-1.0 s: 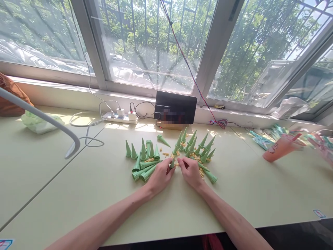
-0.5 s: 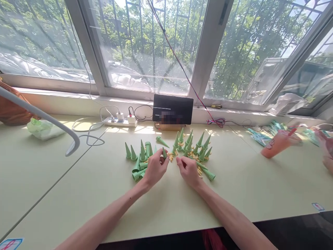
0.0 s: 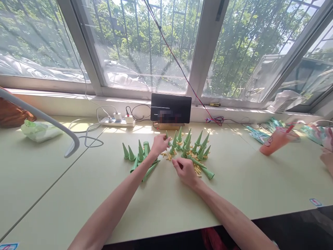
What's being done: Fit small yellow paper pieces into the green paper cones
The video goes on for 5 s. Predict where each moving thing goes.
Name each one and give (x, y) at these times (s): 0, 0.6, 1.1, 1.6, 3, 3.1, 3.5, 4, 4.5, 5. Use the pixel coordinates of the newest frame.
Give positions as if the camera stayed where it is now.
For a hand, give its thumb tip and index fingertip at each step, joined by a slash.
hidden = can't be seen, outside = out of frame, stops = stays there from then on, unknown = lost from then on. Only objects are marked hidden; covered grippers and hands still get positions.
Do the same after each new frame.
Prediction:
green paper cone: (168, 140) (172, 148) stops
green paper cone: (195, 160) (195, 160) (195, 160) (195, 160) (183, 160) (179, 161) (168, 163) (164, 155) (156, 154) (162, 155)
left hand: (172, 138)/(169, 142) (173, 145)/(171, 146) (167, 143)/(168, 142) (168, 157)/(172, 159) (175, 163)/(177, 166) (173, 159)/(175, 164) (172, 156)/(172, 162) (171, 156)/(169, 160) (164, 153)/(165, 157) (169, 156)/(170, 157)
right hand: (174, 161)/(181, 169) (173, 163)/(180, 171) (173, 162)/(180, 171) (175, 160)/(181, 169) (183, 161)/(186, 162) (178, 163)/(181, 162) (172, 169)/(168, 163) (175, 170)/(167, 169) (175, 164)/(171, 160) (174, 167)/(166, 157)

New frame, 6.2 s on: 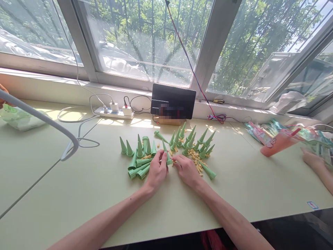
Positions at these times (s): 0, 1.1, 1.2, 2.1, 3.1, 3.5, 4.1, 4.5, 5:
left hand: (169, 152)/(169, 155) (170, 154)/(169, 156) (170, 154)/(170, 156) (169, 153)/(170, 152) (173, 156)/(171, 155) (175, 158)/(174, 157) (177, 160)/(177, 159) (177, 160)/(176, 160) (176, 159)/(174, 160)
right hand: (177, 163)/(170, 161) (177, 165)/(171, 164) (176, 165)/(170, 164) (180, 157)/(175, 158) stops

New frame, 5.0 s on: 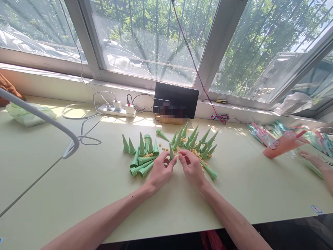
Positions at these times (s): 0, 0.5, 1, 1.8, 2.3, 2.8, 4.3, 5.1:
green paper cone: (172, 153) (173, 155) (175, 157) (178, 161) (177, 158) (172, 153) stops
left hand: (178, 158)/(176, 159) (179, 160)/(177, 162) (178, 161)/(175, 165) (179, 164)/(181, 166) (179, 162)/(177, 166) (179, 156)/(177, 160) stops
right hand: (180, 156)/(177, 155) (181, 155)/(178, 156) (181, 155)/(178, 160) (182, 156)/(180, 163) (182, 155)/(179, 160) (179, 157)/(176, 155) (180, 156)/(181, 163) (181, 155)/(179, 159)

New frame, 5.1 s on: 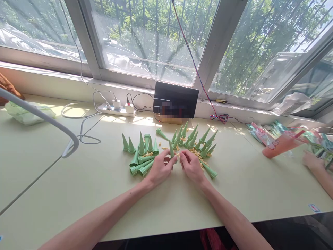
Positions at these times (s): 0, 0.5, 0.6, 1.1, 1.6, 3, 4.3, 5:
green paper cone: (172, 153) (171, 151) (171, 151) (171, 151) (171, 151) (174, 157) (177, 159) (177, 157)
right hand: (181, 154)/(179, 158) (179, 156)/(176, 153) (179, 156)/(177, 154) (179, 156)/(177, 156) (178, 157)/(175, 153) (180, 156)/(178, 158) (183, 154)/(182, 157) (184, 153)/(183, 158)

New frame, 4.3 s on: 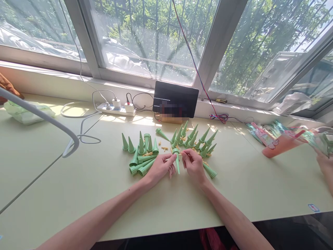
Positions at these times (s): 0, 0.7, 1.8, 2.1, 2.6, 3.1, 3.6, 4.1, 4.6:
left hand: (179, 156)/(178, 165) (180, 161)/(179, 161) (175, 150)/(175, 165) (177, 153)/(177, 168) (181, 162)/(173, 165) (178, 162)/(178, 163) (177, 158)/(175, 154) (179, 155)/(177, 168) (180, 160)/(174, 165)

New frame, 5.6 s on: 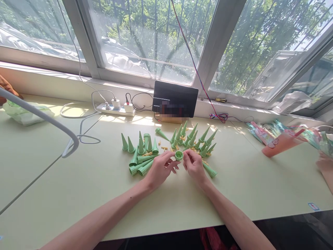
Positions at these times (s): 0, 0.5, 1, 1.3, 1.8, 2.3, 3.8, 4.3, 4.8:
green paper cone: (178, 156) (179, 161) (178, 161) (177, 158) (176, 154) (180, 163) (179, 160) (179, 158) (180, 162)
left hand: (180, 161)/(180, 160) (176, 161)/(180, 162) (173, 161)/(182, 160) (173, 157)/(180, 152) (180, 162)/(175, 164) (177, 164)/(180, 165) (181, 162)/(174, 165) (178, 161)/(175, 164) (169, 161)/(176, 165)

